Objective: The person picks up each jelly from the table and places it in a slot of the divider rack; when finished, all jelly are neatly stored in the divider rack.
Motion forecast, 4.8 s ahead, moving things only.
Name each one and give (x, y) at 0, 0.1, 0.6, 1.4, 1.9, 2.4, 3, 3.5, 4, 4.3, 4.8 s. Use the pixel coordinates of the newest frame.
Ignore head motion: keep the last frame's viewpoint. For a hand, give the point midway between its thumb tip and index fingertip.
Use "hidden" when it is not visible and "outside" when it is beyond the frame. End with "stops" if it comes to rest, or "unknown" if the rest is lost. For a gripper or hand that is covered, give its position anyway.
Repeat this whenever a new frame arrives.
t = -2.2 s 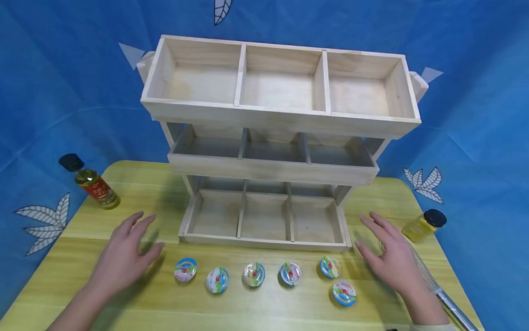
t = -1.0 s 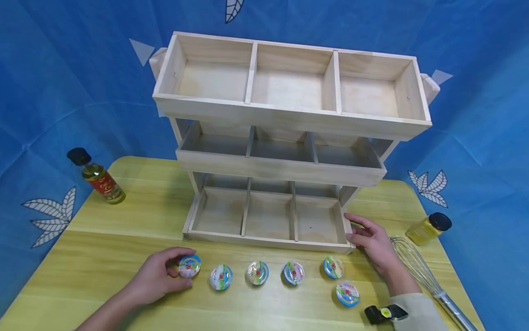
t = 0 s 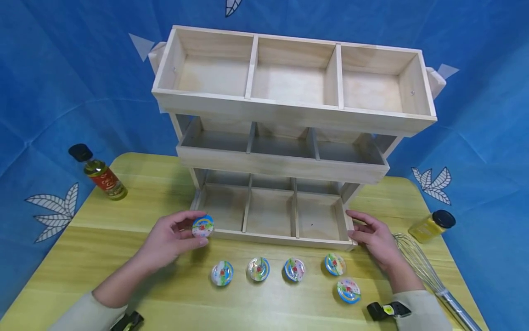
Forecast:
jelly cup with colorful lid: (203, 226) (206, 219) (223, 199) (236, 194) (237, 197) stops
left hand: (209, 227) (211, 220) (228, 199) (239, 194) (241, 198) (242, 200) (235, 194) (222, 221) (226, 268) (226, 276) (227, 275)

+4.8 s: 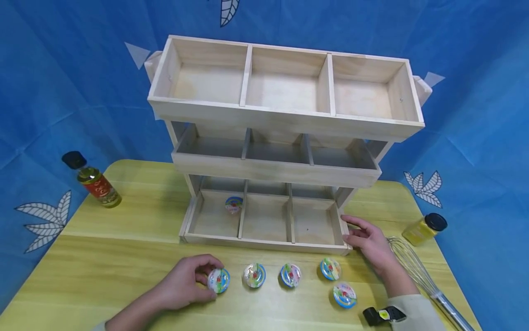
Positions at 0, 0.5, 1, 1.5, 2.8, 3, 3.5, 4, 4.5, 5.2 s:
jelly cup with colorful lid: (218, 280) (219, 267) (222, 223) (228, 222) (229, 227) stops
jelly cup with colorful lid: (254, 275) (254, 275) (254, 275) (254, 275) (254, 275) (254, 275) (254, 275) (254, 274) (254, 274) (267, 249)
left hand: (222, 281) (222, 266) (225, 226) (232, 222) (225, 219) (221, 216) (247, 262) (258, 272) (260, 276) (272, 250)

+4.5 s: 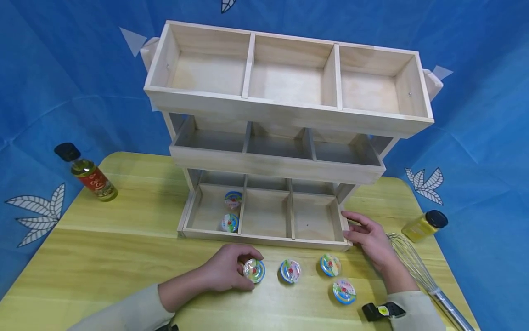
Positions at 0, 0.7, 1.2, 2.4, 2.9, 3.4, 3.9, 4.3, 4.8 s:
jelly cup with colorful lid: (254, 270) (267, 246) (278, 210) (281, 204) stops
left hand: (259, 272) (272, 247) (284, 212) (285, 206) (284, 205) (287, 217) (296, 255) (297, 265) (298, 272)

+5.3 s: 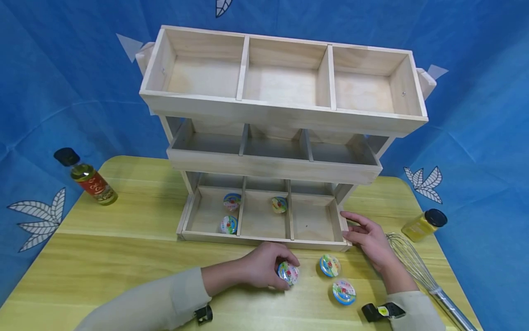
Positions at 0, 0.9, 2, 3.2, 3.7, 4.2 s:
jelly cup with colorful lid: (288, 272) (269, 227) (280, 230) stops
left hand: (295, 276) (277, 228) (284, 227) (329, 263) (336, 263) (336, 265)

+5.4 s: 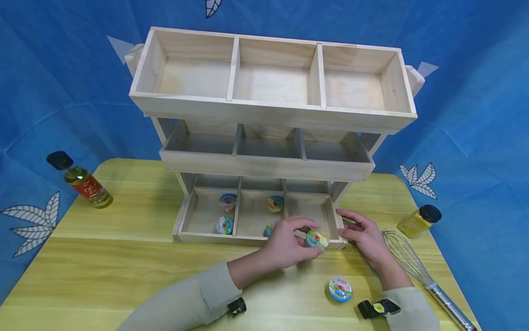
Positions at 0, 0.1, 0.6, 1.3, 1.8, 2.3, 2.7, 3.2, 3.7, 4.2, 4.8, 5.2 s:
jelly cup with colorful lid: (317, 240) (316, 231) (321, 208) stops
left hand: (322, 239) (322, 231) (327, 208) (327, 206) (324, 208) (324, 210) (323, 211) (324, 211) (331, 240) (341, 280) (346, 292) (345, 291)

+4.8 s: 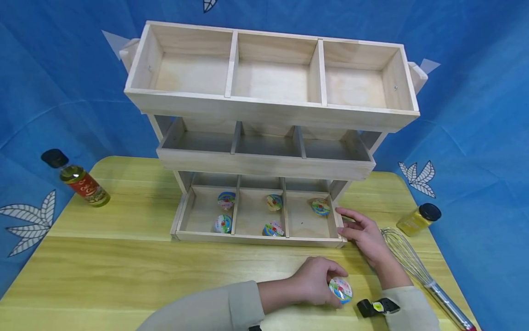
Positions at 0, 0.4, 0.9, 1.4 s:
jelly cup with colorful lid: (341, 290) (339, 289) (326, 261) (320, 223)
left hand: (345, 291) (344, 289) (331, 262) (327, 223)

